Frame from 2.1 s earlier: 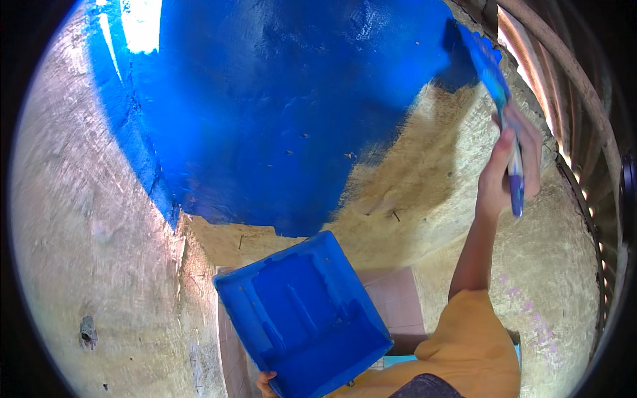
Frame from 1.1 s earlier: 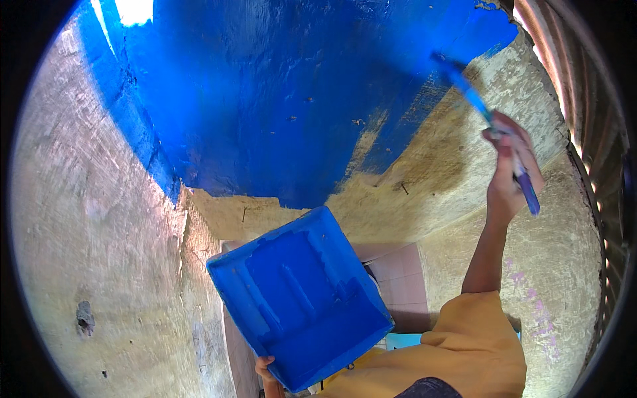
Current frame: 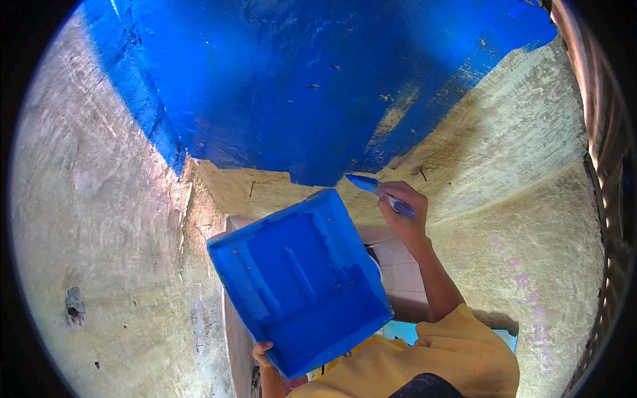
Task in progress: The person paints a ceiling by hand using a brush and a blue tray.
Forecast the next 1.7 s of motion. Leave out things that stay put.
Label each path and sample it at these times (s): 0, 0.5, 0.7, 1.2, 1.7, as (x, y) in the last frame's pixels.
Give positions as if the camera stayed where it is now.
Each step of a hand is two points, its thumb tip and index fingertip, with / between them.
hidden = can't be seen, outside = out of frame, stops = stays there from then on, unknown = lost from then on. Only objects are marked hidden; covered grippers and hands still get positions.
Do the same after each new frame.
paintbrush with purple handle: (382, 193) (430, 147) (384, 205) (423, 158) (467, 147)
right hand: (381, 198)/(380, 189) (420, 169)/(421, 156) (382, 211)/(379, 201) (416, 182)/(416, 170) (470, 156)/(467, 148)

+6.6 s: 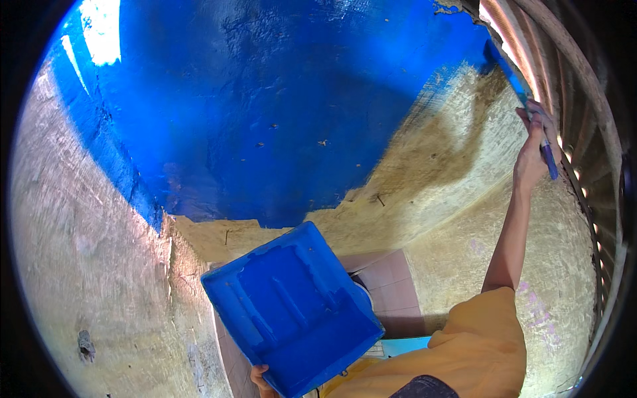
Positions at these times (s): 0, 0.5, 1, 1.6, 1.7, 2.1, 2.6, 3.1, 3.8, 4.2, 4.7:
paintbrush with purple handle: (526, 104) (484, 149) (502, 124) (394, 214) (406, 191) (406, 210) (408, 210) (388, 219) (378, 214) (374, 226) (355, 232)
right hand: (540, 120)/(532, 109) (495, 153)/(488, 145) (518, 128)/(508, 116) (397, 219)/(394, 216) (403, 192)/(402, 188) (407, 210)/(404, 208) (411, 209)/(407, 209) (390, 222)/(387, 217) (380, 218)/(378, 216) (378, 227)/(376, 224) (359, 235)/(357, 231)

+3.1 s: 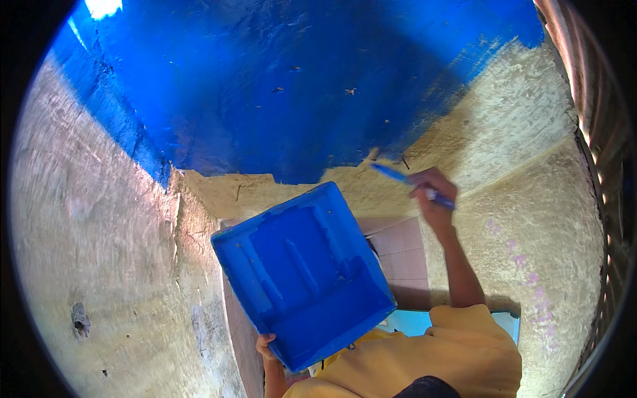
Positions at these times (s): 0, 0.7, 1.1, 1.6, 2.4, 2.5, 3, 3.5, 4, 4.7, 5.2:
blue paint tray: (303, 275) (301, 275) (303, 275) (302, 276) (297, 278) (297, 278) (295, 282) stops
paintbrush with purple handle: (414, 184) (403, 178) (397, 190) (376, 194) (372, 202) (365, 201) (350, 196) (375, 174) (381, 180) (377, 192) (413, 122)
right hand: (416, 188)/(413, 181) (405, 182)/(402, 179) (400, 192)/(400, 188) (380, 198)/(379, 194) (375, 202)/(374, 201) (367, 201)/(366, 200) (352, 199)/(351, 197) (375, 178)/(375, 174) (381, 184)/(380, 179) (372, 195)/(371, 187) (418, 119)/(413, 116)

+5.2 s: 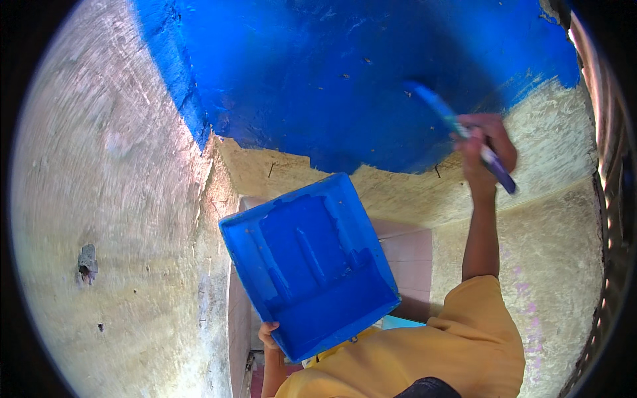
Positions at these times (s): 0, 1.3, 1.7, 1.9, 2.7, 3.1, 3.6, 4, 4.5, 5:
blue paint tray: (309, 266) (318, 264) (319, 269) (316, 267) (318, 263) (323, 265) (333, 265) (335, 260) stops
paintbrush with purple handle: (462, 132) (383, 150) (500, 60) (460, 199) (377, 303) (389, 293) (412, 278) (428, 259) (434, 256) (556, 192)
left hand: (274, 324)/(279, 298) (276, 318)/(283, 299) (280, 322)/(290, 311) (279, 322)/(284, 301) (278, 312)/(284, 301) (281, 318)/(289, 295) (287, 314)/(295, 295) (290, 312)/(298, 291) (289, 313)/(294, 295) (287, 308)/(295, 286)
right hand: (467, 130)/(462, 127) (381, 146)/(379, 147) (500, 49)/(487, 42) (474, 216)/(467, 196) (375, 305)/(371, 301) (388, 301)/(385, 294) (413, 284)/(412, 277) (442, 268)/(437, 262) (456, 263)/(446, 260) (560, 221)/(557, 206)

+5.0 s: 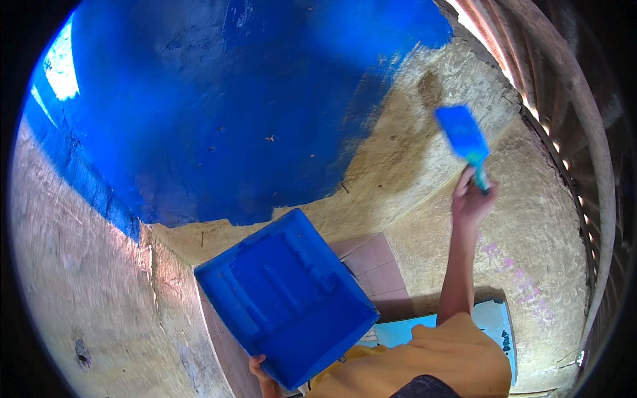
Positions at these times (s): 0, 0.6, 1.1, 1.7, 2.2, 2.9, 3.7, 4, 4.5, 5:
paintbrush with purple handle: (474, 154) (491, 98) (474, 104) (507, 95) (413, 177) (402, 182) (405, 173) (492, 88) (477, 102) (462, 94)
right hand: (490, 180)/(480, 168) (502, 117)/(495, 100) (495, 125)/(485, 113) (517, 111)/(511, 100) (425, 171)/(420, 170) (412, 178)/(406, 177) (414, 165)/(410, 164) (505, 91)/(492, 84) (488, 117)/(478, 107) (480, 111)/(472, 104)

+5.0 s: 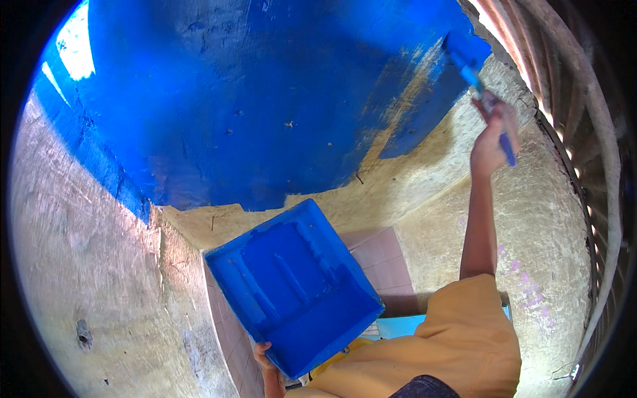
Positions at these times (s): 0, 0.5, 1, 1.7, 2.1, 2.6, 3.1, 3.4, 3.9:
paintbrush with purple handle: (481, 93) (460, 108) (457, 106) (406, 148) (442, 103) (425, 104) (364, 195) (376, 175) (387, 178)
right hand: (497, 110)/(490, 103) (467, 122)/(462, 115) (468, 106)/(459, 101) (412, 139)/(410, 139) (442, 122)/(441, 114) (431, 97)/(430, 95) (364, 198)/(363, 194) (377, 177)/(376, 175) (392, 176)/(392, 176)

